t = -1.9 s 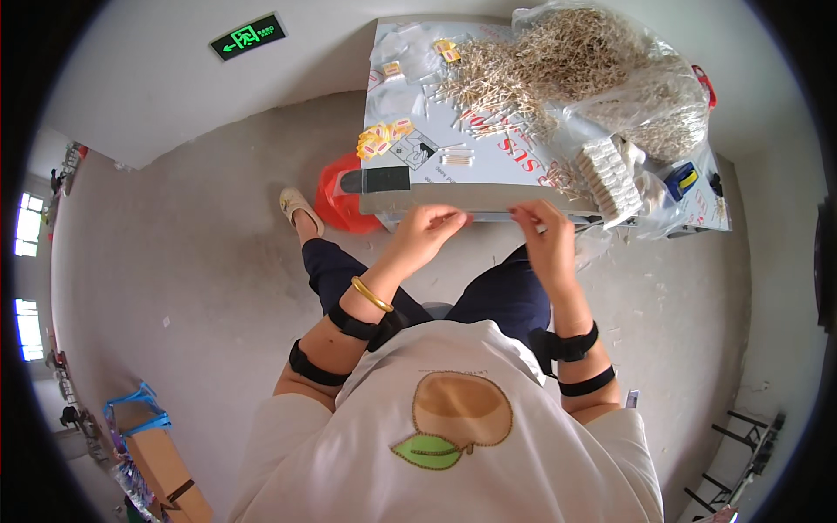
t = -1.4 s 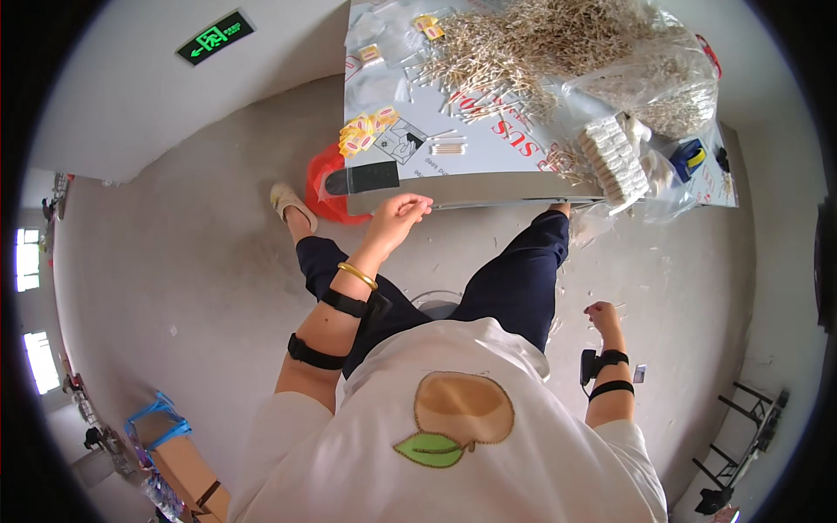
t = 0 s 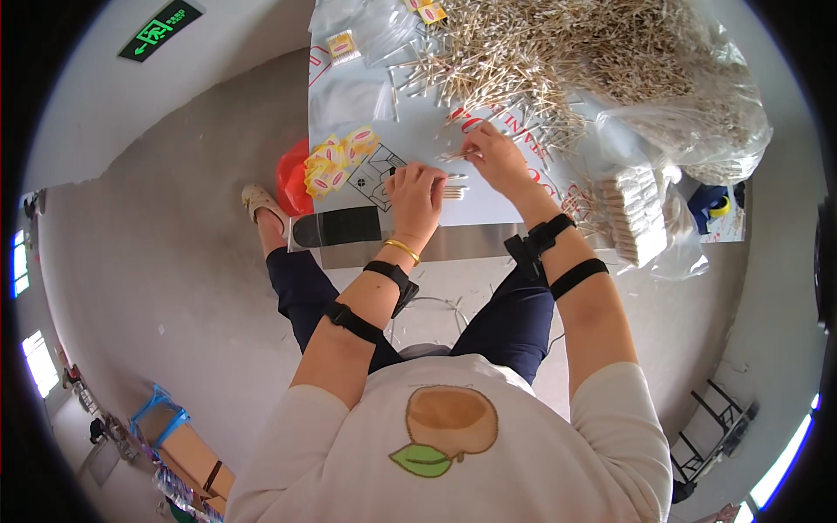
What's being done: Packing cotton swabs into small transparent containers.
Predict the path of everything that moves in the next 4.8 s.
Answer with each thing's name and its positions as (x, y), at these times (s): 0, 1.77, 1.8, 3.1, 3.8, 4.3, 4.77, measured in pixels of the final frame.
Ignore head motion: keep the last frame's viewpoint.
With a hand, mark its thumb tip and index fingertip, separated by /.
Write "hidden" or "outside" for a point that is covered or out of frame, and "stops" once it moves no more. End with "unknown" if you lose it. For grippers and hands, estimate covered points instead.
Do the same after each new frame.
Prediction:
left hand: (442, 180)/(442, 177) (446, 187)/(436, 155) (445, 187)/(436, 156) (434, 183)/(443, 168) (434, 181)/(438, 159) stops
right hand: (469, 156)/(466, 147) (585, 187)/(589, 177) (573, 185)/(577, 174) (474, 157)/(473, 150) (492, 161)/(493, 157) (515, 173)/(516, 166) (575, 192)/(579, 189)

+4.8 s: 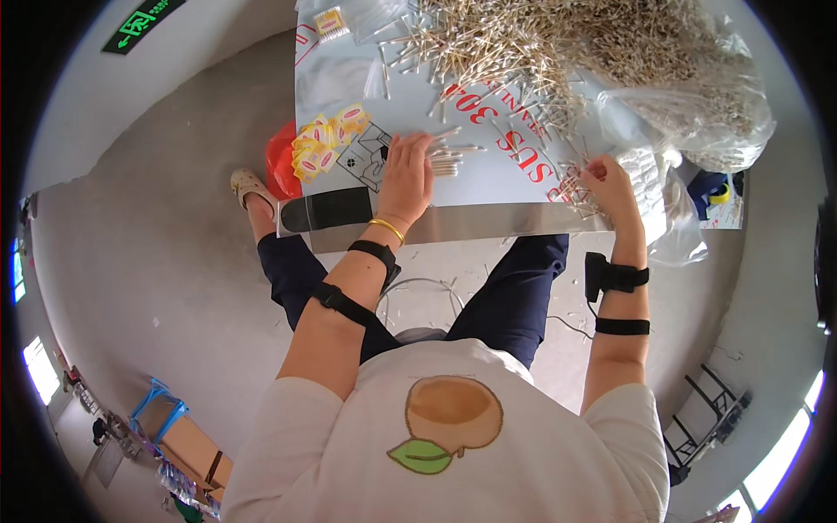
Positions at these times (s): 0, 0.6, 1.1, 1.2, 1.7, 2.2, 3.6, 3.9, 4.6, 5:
left hand: (426, 159)/(430, 137) (418, 166)/(408, 153) (403, 175)/(399, 169) (400, 176)/(397, 170) (413, 129)/(410, 127) (408, 165)/(407, 153) (418, 161)/(410, 159) (413, 165)/(411, 160) (427, 159)/(409, 126) (430, 160)/(406, 122)
right hand: (573, 173)/(577, 169) (496, 142)/(501, 139) (444, 131)/(445, 130) (443, 134)/(444, 132) (432, 207)/(439, 198) (461, 175)/(461, 165) (460, 153)/(462, 150) (461, 153)/(463, 149) (468, 151)/(468, 125) (466, 141)/(454, 124)

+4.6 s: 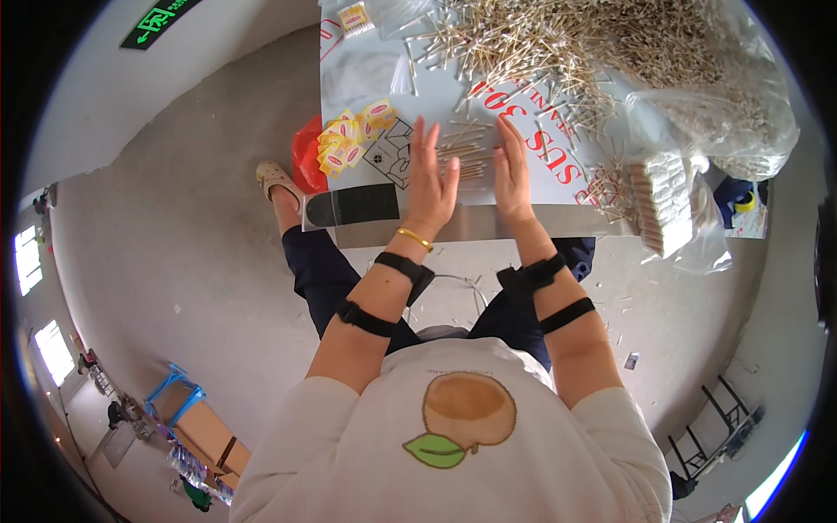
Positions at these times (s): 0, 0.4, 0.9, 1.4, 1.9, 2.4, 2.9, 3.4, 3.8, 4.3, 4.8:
left hand: (455, 157)/(437, 124) (458, 158)/(433, 119) (466, 182)/(444, 139) (456, 188)/(448, 154) (455, 190)/(449, 155) (455, 190)/(453, 157) (454, 188)/(456, 156) (455, 188)/(456, 157) (454, 188)/(449, 151) (456, 188)/(457, 155) (456, 187)/(459, 156)
right hand: (495, 150)/(496, 124) (494, 140)/(482, 122) (476, 129)/(475, 128) (488, 130)/(486, 125) (479, 135)/(477, 135) (486, 140)/(482, 140) (483, 140)/(481, 139) (492, 155)/(492, 148) (495, 159)/(496, 150) (487, 159)/(486, 152) (494, 155)/(489, 148)

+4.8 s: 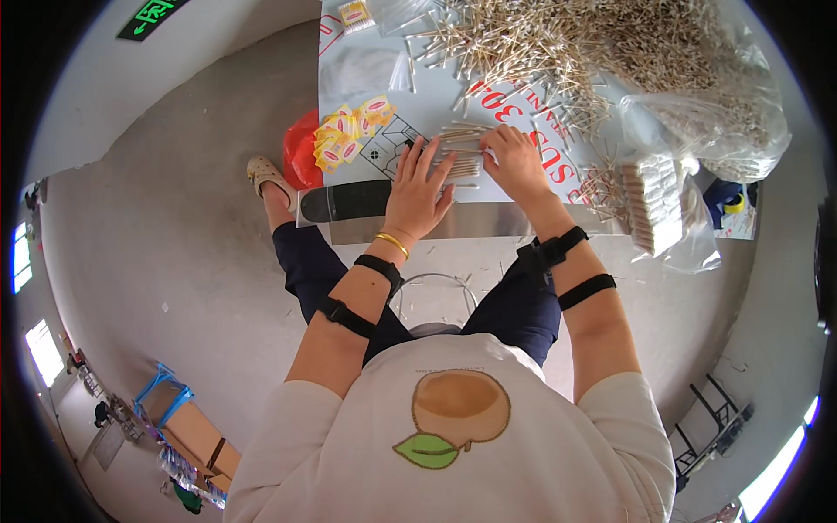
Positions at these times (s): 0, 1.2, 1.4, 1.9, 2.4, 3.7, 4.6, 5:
left hand: (452, 184)/(455, 153) (449, 136)/(438, 103) (435, 141)/(441, 121) (436, 142)/(441, 120) (447, 141)/(442, 119) (436, 142)/(439, 130) (446, 188)/(447, 168) (455, 186)/(456, 171)
right hand: (490, 153)/(486, 146) (496, 127)/(491, 115) (487, 133)/(485, 124) (480, 127)/(481, 123) (483, 122)/(478, 118) (502, 176)/(497, 165) (479, 186)/(482, 173) (478, 187)/(483, 173)

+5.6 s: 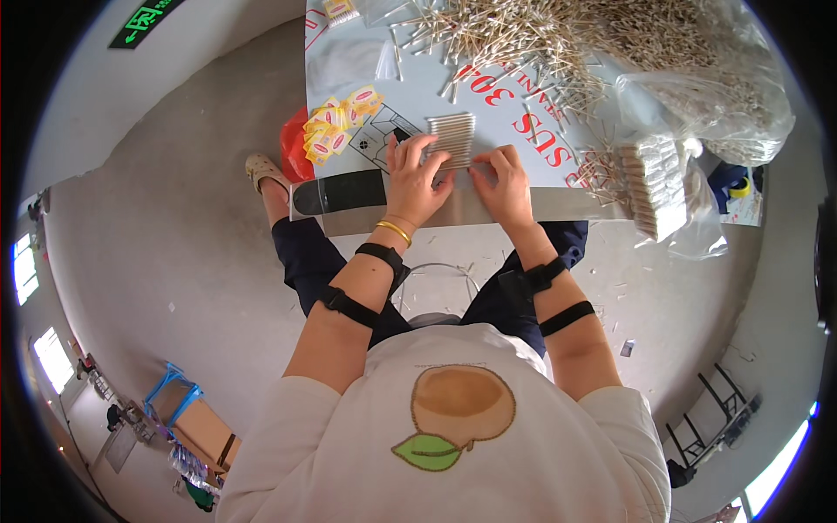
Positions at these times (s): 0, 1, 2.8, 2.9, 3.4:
left hand: (450, 173)/(448, 160) (454, 172)/(449, 147) (455, 165)/(442, 135) stops
right hand: (473, 172)/(478, 160) (475, 162)/(471, 151) (470, 145)/(465, 134) (469, 147)/(465, 136) (469, 153)/(466, 138)

